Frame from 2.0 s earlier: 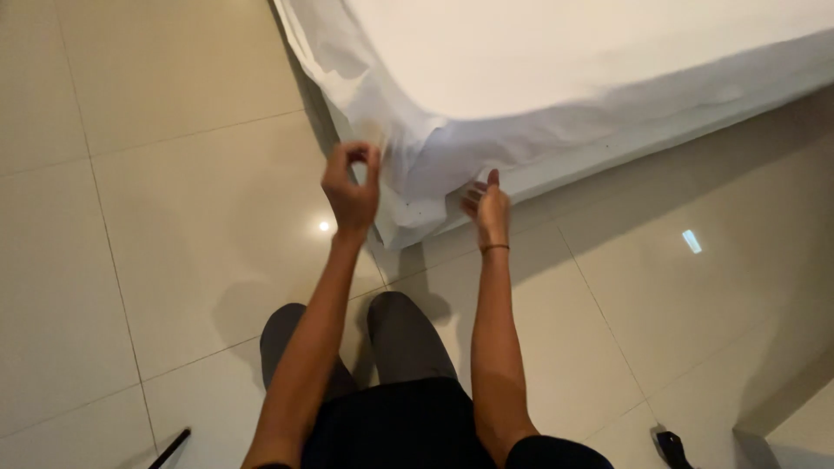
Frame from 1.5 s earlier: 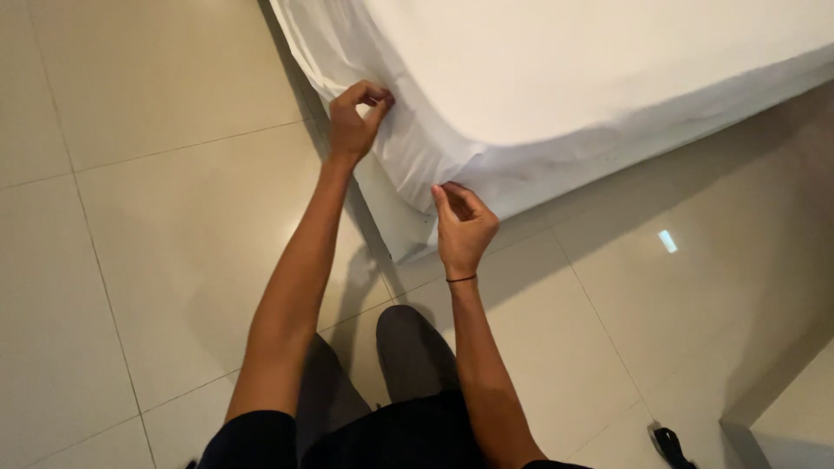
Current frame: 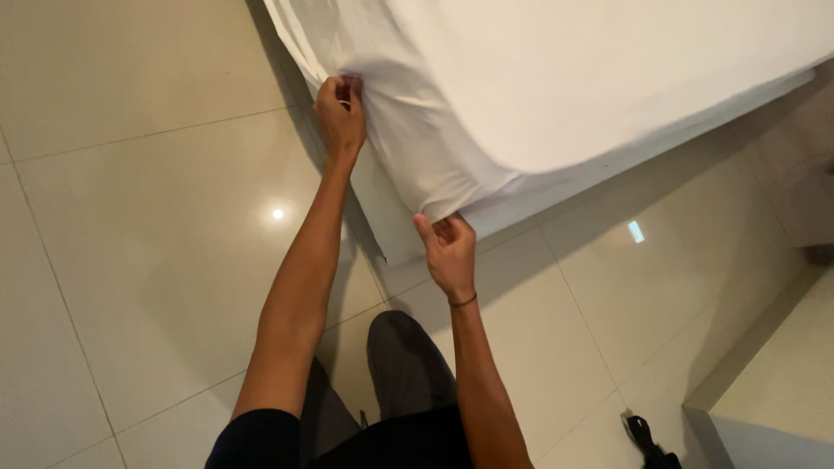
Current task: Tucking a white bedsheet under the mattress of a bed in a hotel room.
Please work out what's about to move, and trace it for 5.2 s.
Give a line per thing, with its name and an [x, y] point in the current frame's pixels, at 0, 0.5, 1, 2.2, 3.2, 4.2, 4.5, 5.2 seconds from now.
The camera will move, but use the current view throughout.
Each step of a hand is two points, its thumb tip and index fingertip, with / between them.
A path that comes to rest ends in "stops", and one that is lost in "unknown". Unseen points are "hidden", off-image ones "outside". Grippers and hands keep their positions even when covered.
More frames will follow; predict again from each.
white bedsheet: [521, 89] [522, 99] [525, 103] [533, 103] [555, 120] [588, 2] [646, 18] [661, 40]
left hand: [359, 77]/[356, 90] [358, 86]/[359, 91] [367, 91]/[365, 101] [360, 91]/[357, 100] [287, 357]/[286, 357] [426, 10]/[363, 17] outside [572, 15]/outside
right hand: [420, 218]/[421, 207] [415, 212]/[413, 208] [445, 217]/[440, 241] [435, 254]/[436, 245] [436, 273]/[436, 245] [434, 177]/[416, 168] [437, 210]/[422, 200] [523, 234]/[501, 219]

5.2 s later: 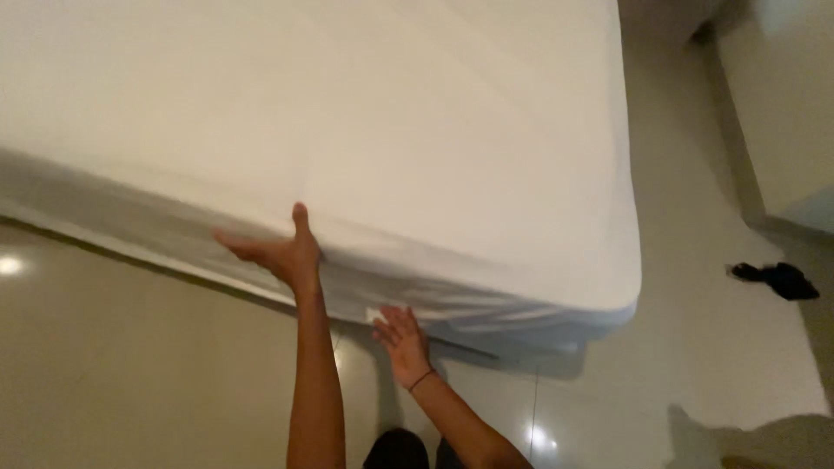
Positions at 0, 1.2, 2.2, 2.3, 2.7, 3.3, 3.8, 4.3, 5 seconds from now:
white bedsheet: [358, 156] [265, 195] [301, 137] [295, 139] [260, 145] [250, 143] [252, 134] [257, 133] [316, 150]
left hand: [298, 209]/[213, 235] [216, 170]/[223, 183] [122, 142]/[129, 154] [124, 142]/[131, 153] [122, 159]/[127, 165] [136, 158]/[146, 162] [142, 169]/[151, 172] [142, 165]/[146, 168] [129, 151]/[141, 151]
right hand: [409, 310]/[390, 309] [372, 179]/[374, 179] [391, 166]/[392, 160] [393, 163]/[394, 156] [392, 155]/[393, 150] [364, 146]/[366, 144] [356, 156]/[357, 154] [316, 152]/[314, 151] [451, 230]/[452, 228]

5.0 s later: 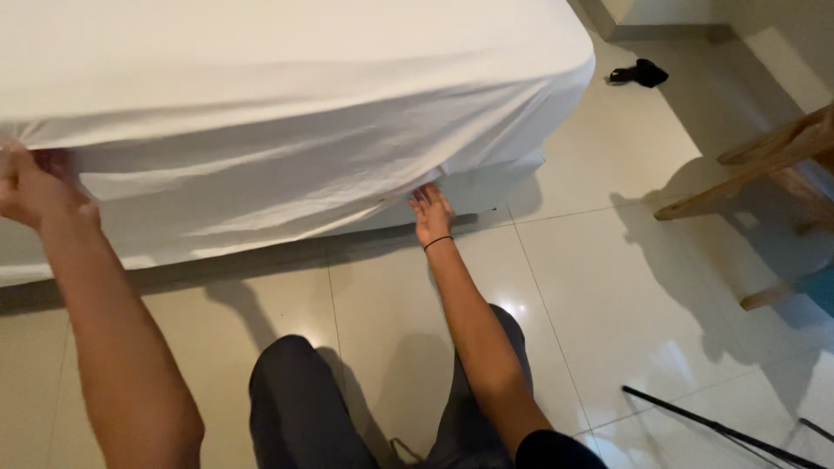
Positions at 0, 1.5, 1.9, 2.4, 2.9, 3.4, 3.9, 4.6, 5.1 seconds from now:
white bedsheet: [274, 117] [296, 116] [294, 119] [280, 115] [271, 109] [301, 114] [292, 115] [291, 112] [283, 109]
left hand: [6, 142]/[25, 142] [267, 123]/[285, 126] [232, 177]/[253, 151] [215, 189]/[225, 160] [272, 219]/[303, 214] [251, 193]/[268, 160] [242, 203]/[255, 174] [239, 203]/[251, 170] [230, 203]/[246, 169]
right hand: [430, 189]/[428, 187] [432, 169]/[410, 160] [452, 172]/[415, 150] [439, 188]/[398, 167] [432, 158]/[403, 136] [455, 214]/[411, 201] [470, 177]/[436, 157] [468, 172]/[445, 153] [469, 187]/[456, 181]

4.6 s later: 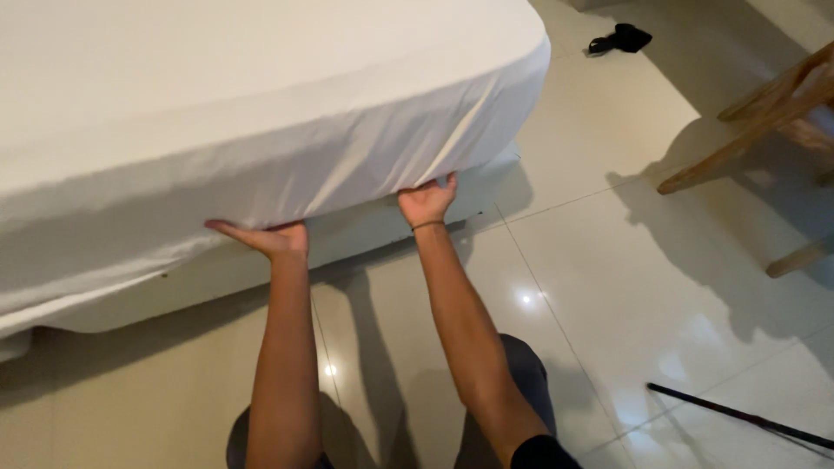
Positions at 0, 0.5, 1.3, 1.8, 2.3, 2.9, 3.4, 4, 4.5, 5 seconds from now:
white bedsheet: [254, 125] [246, 123] [247, 137] [286, 148] [276, 145] [256, 97] [219, 108] [185, 121] [239, 116] [244, 104]
left hand: [208, 229]/[222, 190] [199, 229]/[217, 189] [259, 210]/[271, 226] [173, 203]/[187, 219] [169, 235]/[178, 244] [102, 244]/[110, 251] [110, 240]/[117, 247] [157, 233]/[148, 232] [114, 207]/[158, 183] [144, 185]/[206, 174]
right hand: [453, 168]/[427, 149] [456, 183]/[443, 177] [348, 185]/[342, 175] [343, 189]/[346, 186] [327, 200]/[337, 208] [219, 200]/[221, 201] [149, 257]/[163, 231] [218, 218]/[220, 209] [339, 196]/[324, 187] [371, 197]/[351, 184]

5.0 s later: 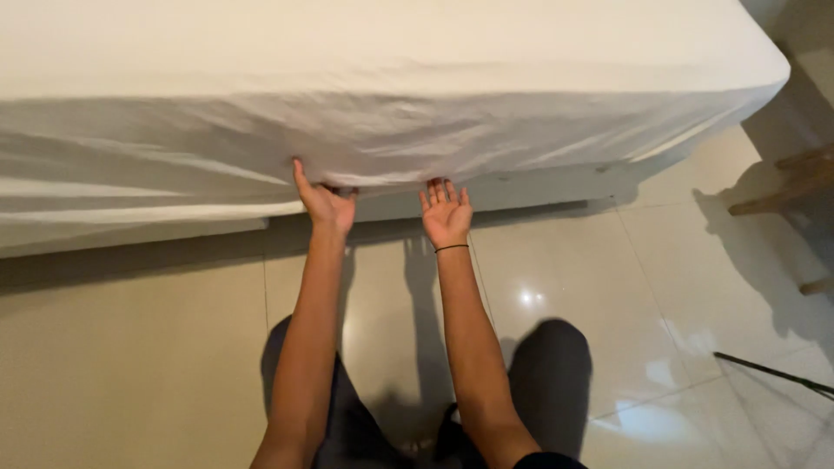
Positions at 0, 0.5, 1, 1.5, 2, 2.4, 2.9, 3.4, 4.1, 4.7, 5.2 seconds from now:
white bedsheet: [371, 98] [383, 93] [381, 95] [387, 98] [394, 103] [385, 101] [393, 100] [391, 104] [382, 79] [353, 73] [360, 85]
left hand: [295, 162]/[326, 157] [295, 171]/[282, 194] [329, 150]/[338, 157] [319, 143]/[339, 149] [329, 143]/[355, 152] [312, 162]/[336, 157] [303, 166]/[307, 149] [292, 183]/[309, 157] [322, 179]/[337, 161] [328, 168]/[341, 154] [296, 171]/[306, 153]
right hand: [464, 186]/[443, 174] [447, 182]/[442, 184] [445, 183]/[439, 189] [441, 197]/[427, 194] [467, 179]/[442, 165] [475, 179]/[436, 155] [469, 182]/[434, 154] [466, 202]/[426, 182] [475, 152]/[438, 126] [484, 168]/[449, 137] [464, 175]/[431, 157]

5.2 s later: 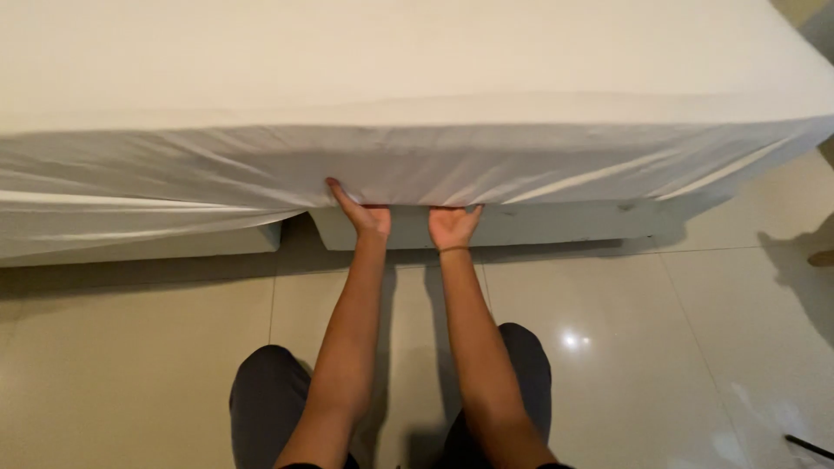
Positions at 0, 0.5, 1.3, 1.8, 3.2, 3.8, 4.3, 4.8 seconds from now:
white bedsheet: [397, 107] [410, 116] [421, 128] [423, 131] [411, 125] [414, 110] [408, 96] [371, 110]
left hand: [328, 182]/[341, 167] [323, 189]/[335, 178] [316, 190]/[346, 170] [323, 186]/[353, 197] [291, 207]/[287, 222] [266, 188]/[255, 196] [285, 183]/[271, 177] [221, 177]/[208, 182]
right hand: [491, 200]/[461, 180] [518, 205]/[482, 178] [513, 197]/[480, 167] [518, 201]/[487, 176] [505, 213]/[501, 214] [504, 200]/[497, 204] [494, 214]/[504, 193] [516, 230]/[536, 209]

